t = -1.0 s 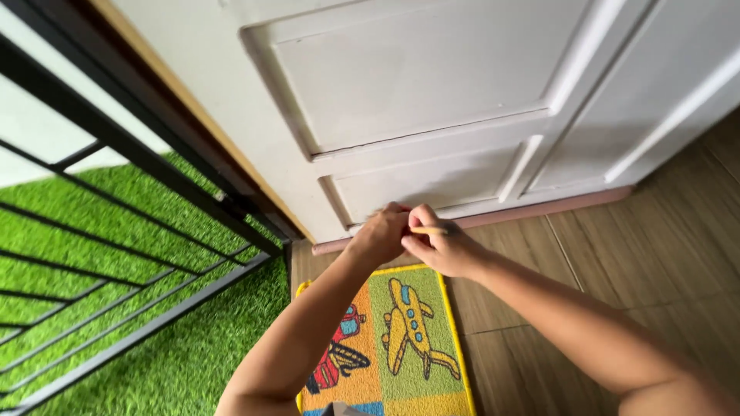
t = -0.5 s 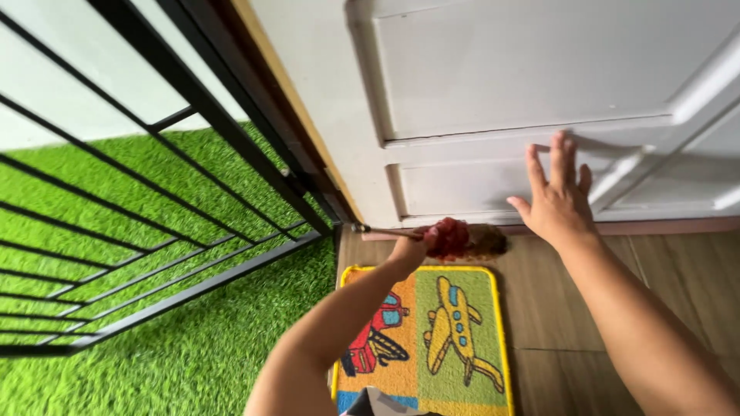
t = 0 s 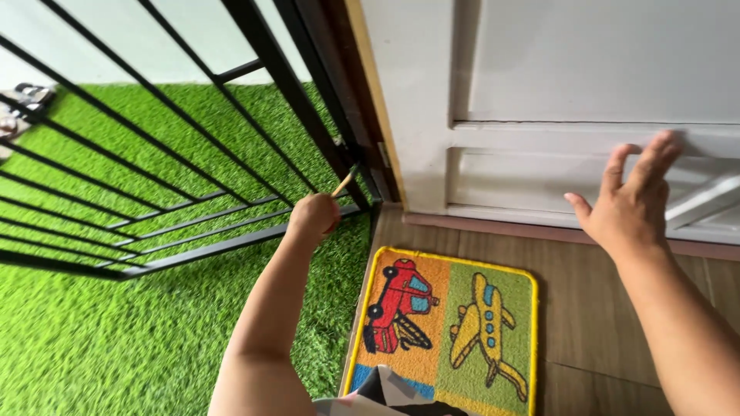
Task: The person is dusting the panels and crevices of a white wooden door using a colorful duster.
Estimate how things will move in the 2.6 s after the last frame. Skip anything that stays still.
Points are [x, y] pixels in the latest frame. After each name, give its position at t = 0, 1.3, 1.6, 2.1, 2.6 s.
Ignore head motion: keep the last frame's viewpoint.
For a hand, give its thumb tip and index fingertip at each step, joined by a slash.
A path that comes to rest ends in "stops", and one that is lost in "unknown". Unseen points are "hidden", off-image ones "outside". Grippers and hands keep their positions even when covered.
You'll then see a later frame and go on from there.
red and brown feather duster: [331, 202] [353, 199] [373, 213] [367, 210] [373, 141]
left hand: [337, 202]/[333, 211] [349, 192]/[351, 192] [369, 209]/[375, 211] [373, 201]/[377, 199] [366, 128]/[374, 137]

